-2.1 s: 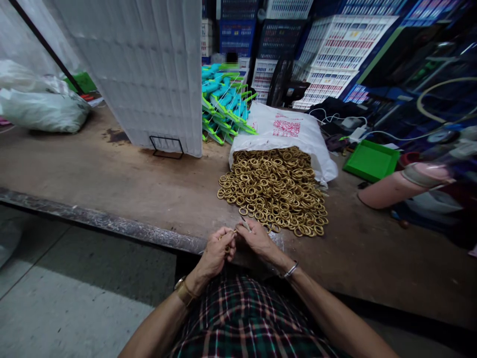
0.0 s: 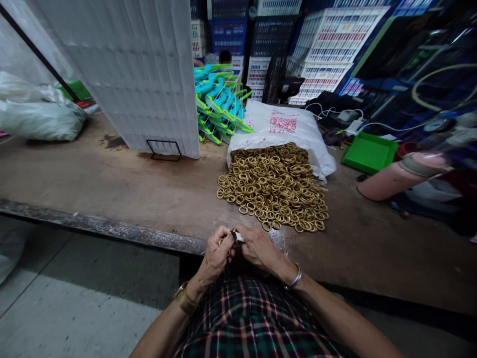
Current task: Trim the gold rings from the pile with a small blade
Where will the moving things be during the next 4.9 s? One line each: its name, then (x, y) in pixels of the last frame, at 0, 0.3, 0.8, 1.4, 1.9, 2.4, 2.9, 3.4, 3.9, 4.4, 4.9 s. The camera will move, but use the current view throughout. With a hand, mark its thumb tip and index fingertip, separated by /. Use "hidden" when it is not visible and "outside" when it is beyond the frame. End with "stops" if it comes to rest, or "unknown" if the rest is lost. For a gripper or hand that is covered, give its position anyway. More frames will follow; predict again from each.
small blade with white handle: (238, 236) (239, 235) (240, 232) (268, 225) (257, 230) (255, 228) (259, 228) (260, 231) (257, 232) stops
handful of gold rings: (221, 243) (220, 244) (221, 250) (225, 252) (235, 254) (236, 253) (238, 253) (240, 253) hidden hidden hidden
gold ring: hidden hidden hidden hidden (250, 232) (242, 235) (246, 235) (247, 234) (246, 237) (249, 243) (244, 240)
left hand: (234, 234)/(232, 241) (234, 235)/(231, 243) (234, 242)/(231, 252) (233, 238)/(234, 235) (242, 232)/(239, 238) (244, 236)/(246, 238) (251, 235)/(249, 243) (247, 234)/(246, 240) (244, 235)/(244, 238) (246, 243)/(250, 244) (247, 239)/(245, 245)
right hand: (245, 240)/(237, 239) (245, 239)/(237, 238) (249, 240)/(243, 240) (268, 227)/(268, 224) (256, 233)/(251, 230) (246, 227)/(248, 240) (248, 229)/(252, 237) (252, 229)/(249, 235) (247, 234)/(249, 242) (249, 234)/(253, 245) (245, 233)/(248, 246)

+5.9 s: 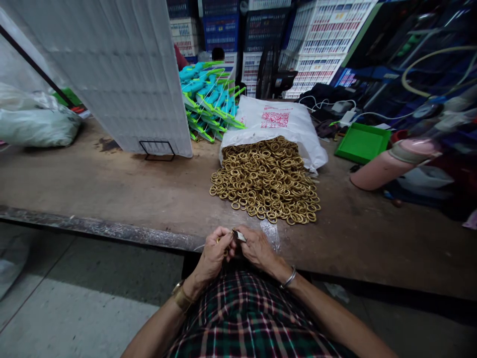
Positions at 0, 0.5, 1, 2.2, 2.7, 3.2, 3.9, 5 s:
small blade with white handle: (239, 236) (242, 225) (240, 228) (245, 229) (254, 222) (253, 207) (264, 217) (253, 220)
gold ring: (234, 236) (244, 243) (229, 239) hidden hidden hidden hidden hidden
gold ring: hidden hidden hidden hidden hidden (249, 213) (252, 224) (245, 229)
left hand: (233, 233)/(232, 241) (240, 243)/(238, 251) (229, 236)/(228, 242) unknown
right hand: (245, 244)/(235, 241) (247, 235)/(242, 231) (247, 234)/(241, 229) (250, 235)/(246, 228) (257, 225)/(251, 216) (256, 209)/(253, 209) (254, 221)/(253, 224) (245, 222)/(251, 230)

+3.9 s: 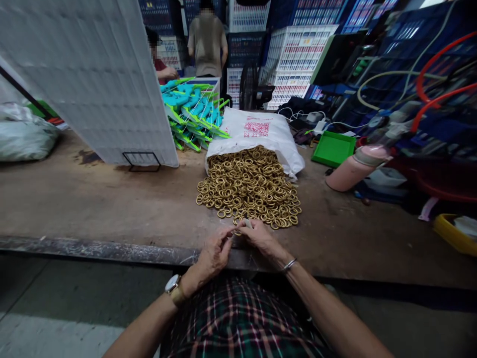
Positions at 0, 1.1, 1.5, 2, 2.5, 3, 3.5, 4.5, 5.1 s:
small blade with white handle: (248, 224) (238, 228) (238, 229) (231, 243) (232, 235) (238, 223) (240, 223) (239, 228) (241, 226)
gold ring: (237, 232) (230, 238) (229, 240) (225, 242) (230, 246) (221, 245) (218, 254) hidden hidden
left hand: (232, 241)/(238, 229) (232, 239)/(231, 247) (229, 242)/(230, 250) (225, 240)/(226, 248) (229, 246)/(229, 256) (221, 242)/(221, 243) (221, 238)/(221, 246) (226, 229)/(226, 231) (229, 230)/(230, 233)
right hand: (239, 229)/(238, 231) (230, 231)/(236, 238) (228, 232)/(234, 240) (238, 249)/(230, 248) (238, 242)/(233, 239) (240, 225)/(241, 220) (244, 226)/(241, 224) (240, 232)/(236, 233) (233, 226)/(234, 234)

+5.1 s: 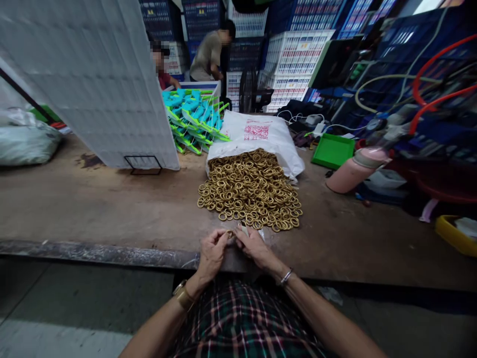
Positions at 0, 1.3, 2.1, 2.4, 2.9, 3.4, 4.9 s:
small blade with white handle: (243, 229) (240, 231) (238, 231) (232, 242) (231, 242) (230, 232) (238, 230)
gold ring: (230, 235) (229, 239) (227, 240) (226, 242) (225, 242) (232, 248) hidden
left hand: (231, 233)/(232, 235) (229, 240)/(229, 249) (226, 240)/(227, 248) (225, 240)/(226, 246) (225, 238)/(227, 248) (229, 249)/(229, 259) (229, 237)/(226, 245)
right hand: (234, 229)/(236, 237) (231, 235)/(232, 241) (230, 232)/(231, 241) (235, 247)/(230, 248) (238, 248)/(230, 245) (236, 239)/(232, 237) (227, 232)/(232, 240)

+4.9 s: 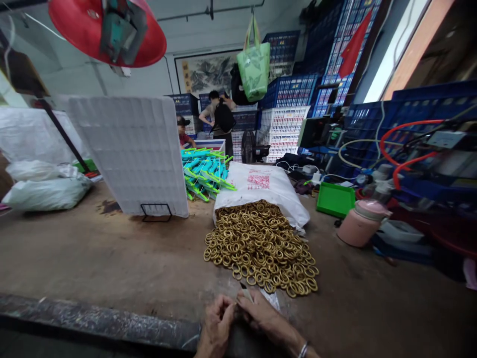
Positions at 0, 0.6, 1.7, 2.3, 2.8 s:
small blade with white handle: (247, 292) (246, 290) (245, 292) (244, 298) (237, 308)
right hand: (235, 295)/(240, 306) (235, 290)/(238, 304) (234, 292)/(238, 307) (240, 302)/(237, 309) (244, 315)/(236, 307)

